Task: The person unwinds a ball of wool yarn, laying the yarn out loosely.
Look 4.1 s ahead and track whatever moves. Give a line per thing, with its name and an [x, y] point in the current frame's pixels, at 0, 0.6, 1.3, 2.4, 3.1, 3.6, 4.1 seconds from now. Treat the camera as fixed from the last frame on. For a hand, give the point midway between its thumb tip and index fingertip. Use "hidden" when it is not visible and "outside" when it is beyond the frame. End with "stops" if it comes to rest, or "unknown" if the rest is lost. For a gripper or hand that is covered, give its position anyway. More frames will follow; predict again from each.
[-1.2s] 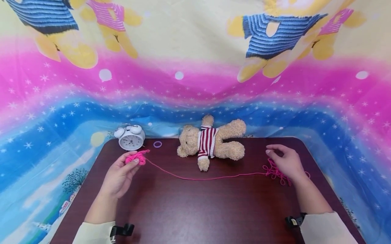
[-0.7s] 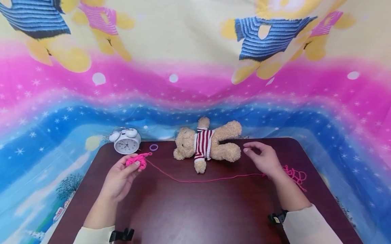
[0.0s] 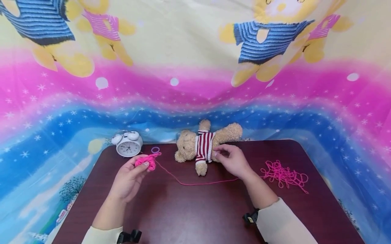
pink ball of wool yarn: [147, 162] [152, 163] [158, 165] [155, 167] [151, 165] [147, 165] [143, 166]
left hand: [146, 159] [151, 158] [158, 159] [155, 162] [149, 160] [147, 160] [142, 161]
right hand: [211, 152] [188, 157] [168, 165] [185, 150] [209, 142] [228, 137] [248, 134]

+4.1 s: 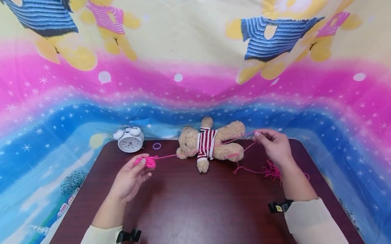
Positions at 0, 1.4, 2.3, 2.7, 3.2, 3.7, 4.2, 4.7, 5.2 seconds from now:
pink ball of wool yarn: [146, 163] [137, 162] [125, 163] [111, 163] [106, 162] [112, 160] [121, 161] [126, 160] [133, 159]
left hand: [145, 157] [140, 160] [128, 160] [113, 159] [106, 156] [113, 155] [121, 156] [126, 156] [133, 156]
right hand: [251, 132] [311, 137] [330, 141] [339, 144] [324, 148] [299, 152] [281, 157] [271, 156] [257, 154]

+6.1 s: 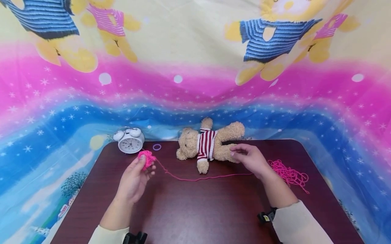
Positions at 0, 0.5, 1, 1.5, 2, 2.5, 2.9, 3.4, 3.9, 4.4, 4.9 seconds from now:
pink ball of wool yarn: [147, 159] [157, 159] [166, 160] [172, 162] [171, 163] [165, 163] [160, 163] [152, 162] [144, 163] [138, 163] [130, 163]
left hand: [145, 155] [155, 155] [164, 157] [171, 159] [169, 159] [165, 160] [161, 159] [153, 158] [146, 158] [139, 159] [132, 159]
right hand: [227, 152] [206, 156] [185, 163] [176, 166] [181, 165] [190, 162] [201, 160] [213, 158] [224, 158] [234, 159] [247, 161]

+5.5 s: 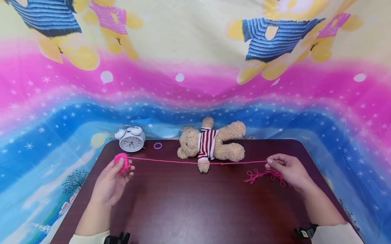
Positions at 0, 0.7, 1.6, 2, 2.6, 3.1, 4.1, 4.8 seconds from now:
pink ball of wool yarn: [122, 162] [121, 162] [113, 163] [109, 162] [110, 163] [117, 161] [120, 160] [124, 158]
left hand: [124, 158] [119, 158] [112, 157] [106, 156] [106, 157] [112, 157] [117, 157] [122, 155]
right hand: [264, 161] [282, 162] [297, 163] [301, 165] [297, 166] [293, 166] [275, 160] [255, 162]

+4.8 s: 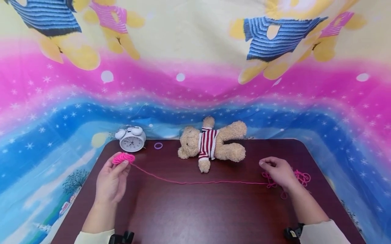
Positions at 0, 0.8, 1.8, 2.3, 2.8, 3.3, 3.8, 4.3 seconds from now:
pink ball of wool yarn: [124, 159] [132, 159] [163, 157] [174, 158] [174, 159] [168, 159] [160, 159] [154, 160]
left hand: [122, 155] [132, 155] [162, 156] [172, 157] [173, 157] [168, 158] [160, 157] [152, 158]
right hand: [256, 162] [231, 168] [192, 169] [182, 169] [183, 169] [194, 163] [208, 160] [220, 159]

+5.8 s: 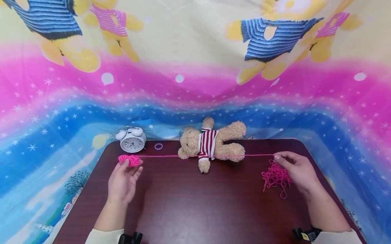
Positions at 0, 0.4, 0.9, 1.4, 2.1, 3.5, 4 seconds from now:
pink ball of wool yarn: [129, 161] [124, 161] [120, 162] [119, 162] [123, 161] [148, 156] [158, 155]
left hand: [126, 157] [121, 157] [117, 158] [117, 159] [121, 158] [145, 154] [154, 153]
right hand: [271, 156] [288, 158] [302, 161] [297, 166] [287, 169] [247, 162] [229, 164]

